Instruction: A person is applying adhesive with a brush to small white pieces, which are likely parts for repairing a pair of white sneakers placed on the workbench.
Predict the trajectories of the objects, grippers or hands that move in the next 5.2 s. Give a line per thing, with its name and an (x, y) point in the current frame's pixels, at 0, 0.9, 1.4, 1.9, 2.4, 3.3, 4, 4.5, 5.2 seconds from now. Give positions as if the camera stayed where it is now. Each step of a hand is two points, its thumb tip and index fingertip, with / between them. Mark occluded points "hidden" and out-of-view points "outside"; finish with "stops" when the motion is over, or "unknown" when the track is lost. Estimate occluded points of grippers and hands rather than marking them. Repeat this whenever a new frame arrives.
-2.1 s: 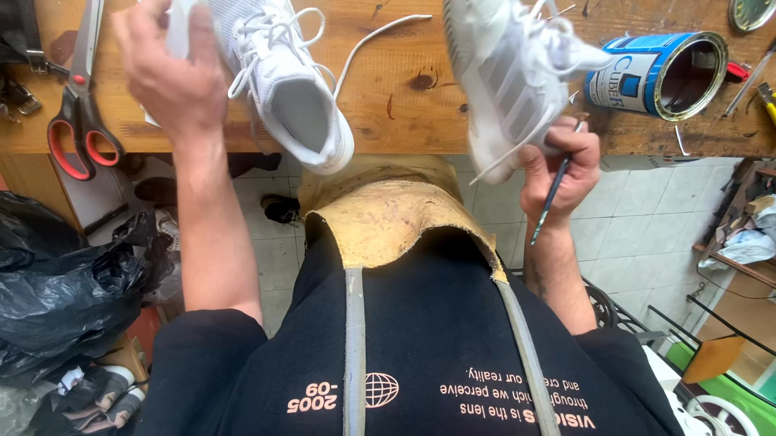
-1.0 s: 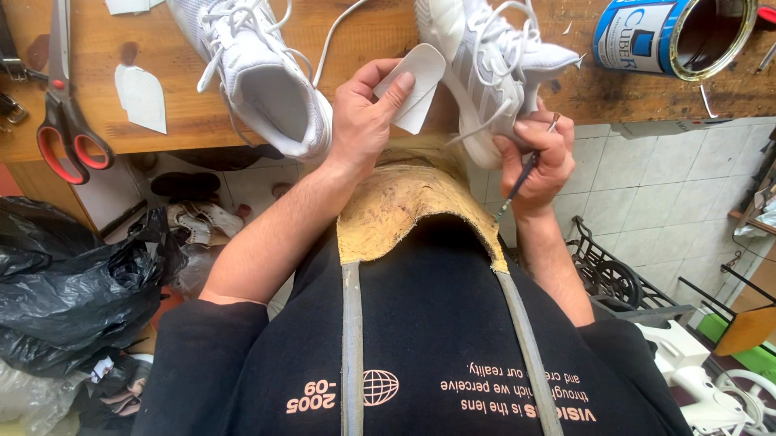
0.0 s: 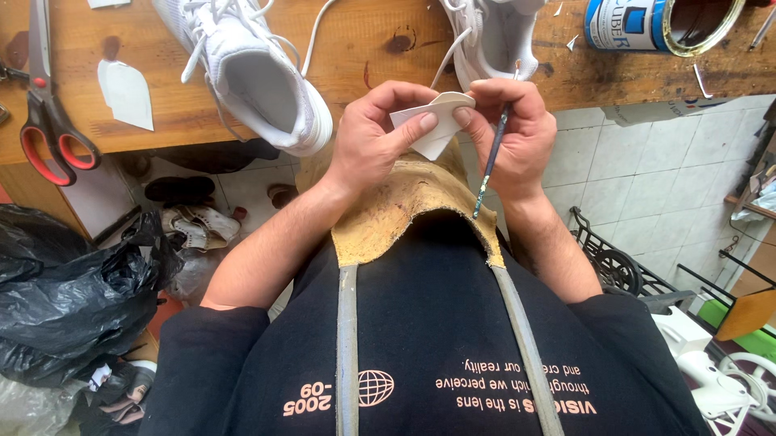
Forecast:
blue adhesive can: (661, 22) (661, 22) (661, 22) (661, 22) (707, 7) (729, 17) stops
thin dark glue brush: (496, 143) (510, 155) (526, 159) (691, 133) (681, 68) (643, 125) (624, 107) (641, 127) (727, 122)
white rounded patch: (430, 121) (459, 135) (480, 145) (528, 117) (597, 107) (616, 85) (601, 82) (617, 77) (617, 77)
white rounded patch with seam: (446, 107) hidden hidden hidden (562, 87) (567, 105) (547, 104) (592, 107) (565, 91)
left hand: (434, 119)/(433, 95) (452, 152)/(450, 131) (473, 142)/(479, 137) (521, 113)/(516, 104) (588, 104)/(578, 80) (597, 101)/(583, 100) (571, 102)/(558, 93) (584, 116)/(591, 106) (570, 97)/(568, 93)
right hand: (456, 109)/(478, 89) (483, 111)/(499, 104) (497, 123)/(513, 111) (676, 97)/(741, 91) (663, 43)/outside (604, 127)/(613, 89) (605, 84)/(620, 78) (610, 120)/(615, 96) (706, 101)/(676, 76)

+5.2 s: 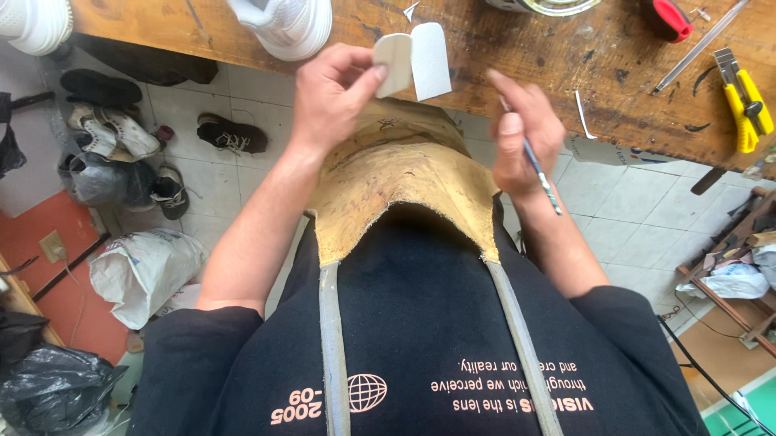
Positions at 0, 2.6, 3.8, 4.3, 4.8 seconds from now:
thin dark glue brush: (531, 155) hidden hidden (478, 72) (479, 74)
white rounded patch with seam: (393, 64) (353, 55) stops
left hand: (384, 71)/(385, 66) (415, 125)/(440, 113) (406, 115)/(433, 96) stops
right hand: (510, 118)/(491, 76) outside/(755, 118) unknown

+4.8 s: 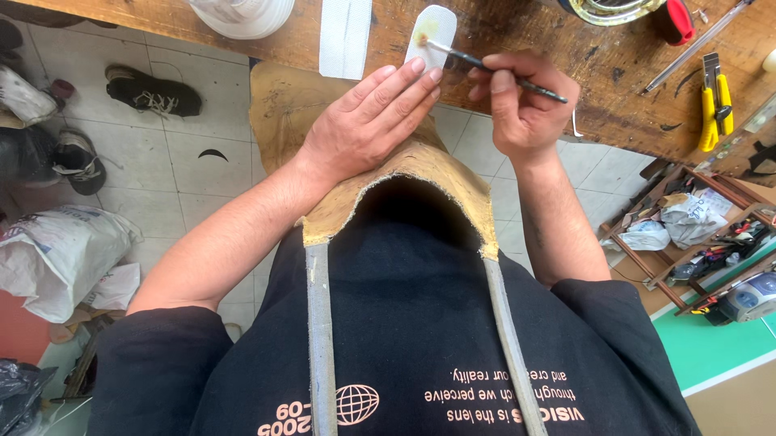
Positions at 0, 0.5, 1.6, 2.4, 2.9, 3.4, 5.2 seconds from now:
thin dark glue brush: (491, 69) (490, 74) (504, 76) (508, 74) (492, 66) (486, 75) hidden
right hand: (499, 69)/(489, 61) (501, 70)/(490, 62) (516, 72)/(503, 65) (516, 68)/(506, 61) (509, 66)/(497, 58) (493, 73)/(482, 65) unknown

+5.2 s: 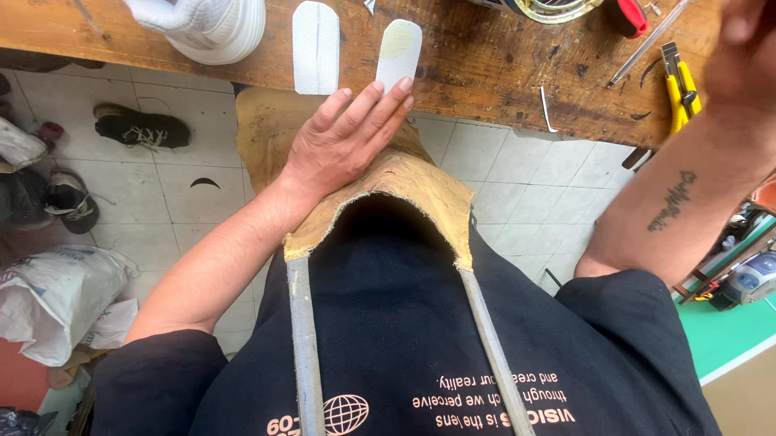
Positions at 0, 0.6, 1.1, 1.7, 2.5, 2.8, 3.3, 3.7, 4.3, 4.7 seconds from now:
thin dark glue brush: hidden (551, 135) (466, 77) (462, 72) (469, 91) (467, 80) (459, 96) (457, 79) (472, 88) (472, 80)

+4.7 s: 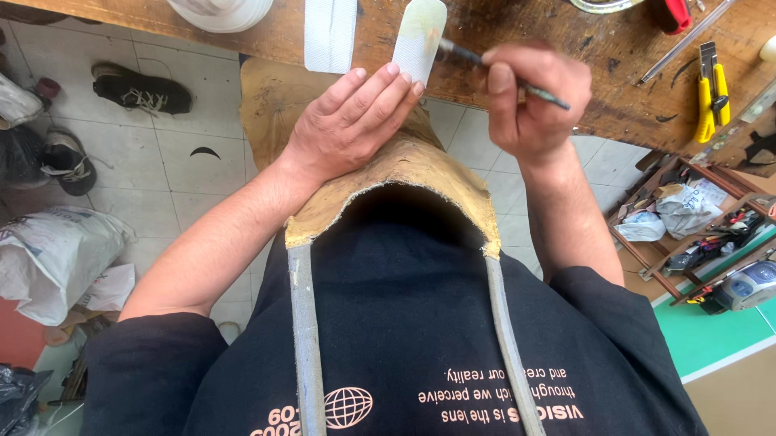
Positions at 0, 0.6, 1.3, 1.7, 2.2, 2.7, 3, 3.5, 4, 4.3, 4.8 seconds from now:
thin dark glue brush: (500, 73) (482, 86) (649, 118) hidden hidden hidden (508, 99) (469, 76) (478, 57) (477, 57) (473, 67)
left hand: (395, 110)/(421, 88) (393, 105)/(418, 88) (391, 105)/(412, 88) (385, 109)/(407, 88) (378, 110)/(405, 87) (362, 111)/(404, 88) (360, 104)/(404, 85) (370, 108)/(405, 87) stops
right hand: (497, 72)/(481, 71) (476, 78)/(470, 77) (669, 128)/(639, 105) outside/(758, 22) outside/(774, 12) outside/(724, 238) (537, 109)/(515, 104) (480, 74)/(467, 65) (486, 63)/(470, 56) (483, 60)/(468, 53) (477, 71)/(474, 61)

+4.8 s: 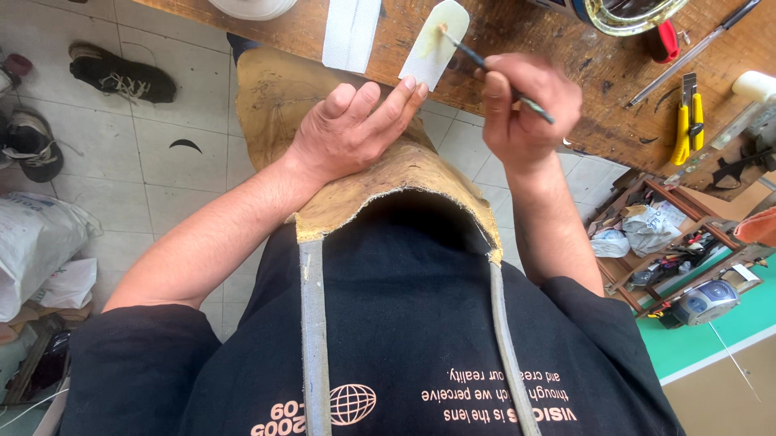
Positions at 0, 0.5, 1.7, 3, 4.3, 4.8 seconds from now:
thin dark glue brush: (496, 75) (482, 76) (482, 77) (470, 95) hidden hidden
right hand: (501, 79)/(495, 70) (484, 78)/(480, 72) (489, 78)/(479, 71) (472, 88)/(463, 84) outside/(775, 64) (770, 44)/(765, 41)

